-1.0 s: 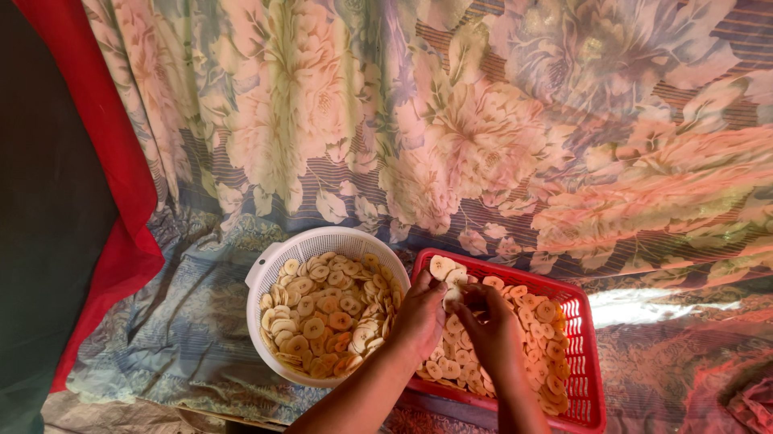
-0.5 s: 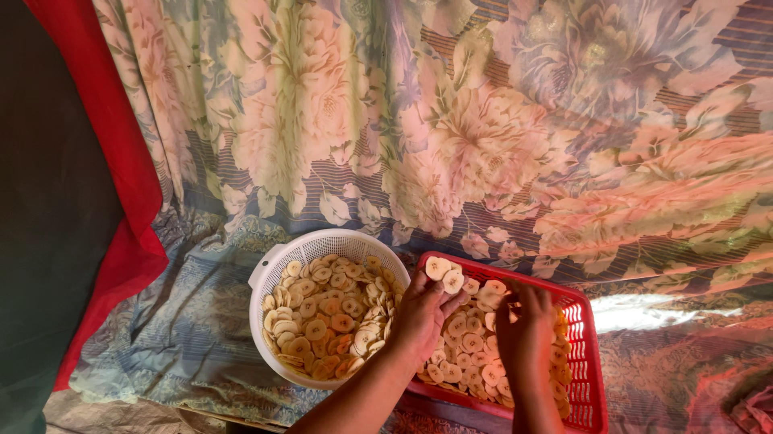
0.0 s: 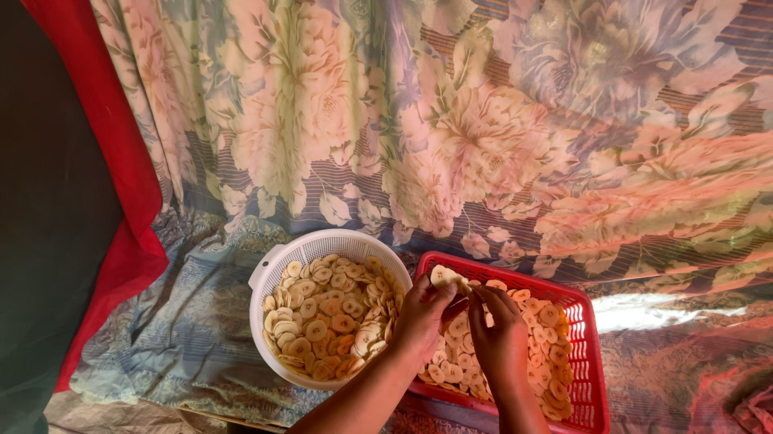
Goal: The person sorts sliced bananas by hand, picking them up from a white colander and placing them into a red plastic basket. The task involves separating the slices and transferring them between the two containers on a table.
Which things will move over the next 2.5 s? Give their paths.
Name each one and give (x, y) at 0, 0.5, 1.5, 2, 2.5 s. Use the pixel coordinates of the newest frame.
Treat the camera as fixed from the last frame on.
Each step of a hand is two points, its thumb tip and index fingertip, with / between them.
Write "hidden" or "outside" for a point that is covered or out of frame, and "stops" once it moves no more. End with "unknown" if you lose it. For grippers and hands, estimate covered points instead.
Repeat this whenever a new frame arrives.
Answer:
small stack of banana slices: (447, 278) (442, 280) (454, 289) (464, 272) (472, 279)
left hand: (452, 284)/(452, 282) (453, 291)/(452, 283) (454, 303)/(462, 304) (453, 265)/(465, 270) (462, 262)/(474, 273)
right hand: (472, 298)/(472, 285) (492, 302)/(494, 288) (462, 295)/(463, 282) (508, 269)/(513, 260) (482, 281)/(480, 266)

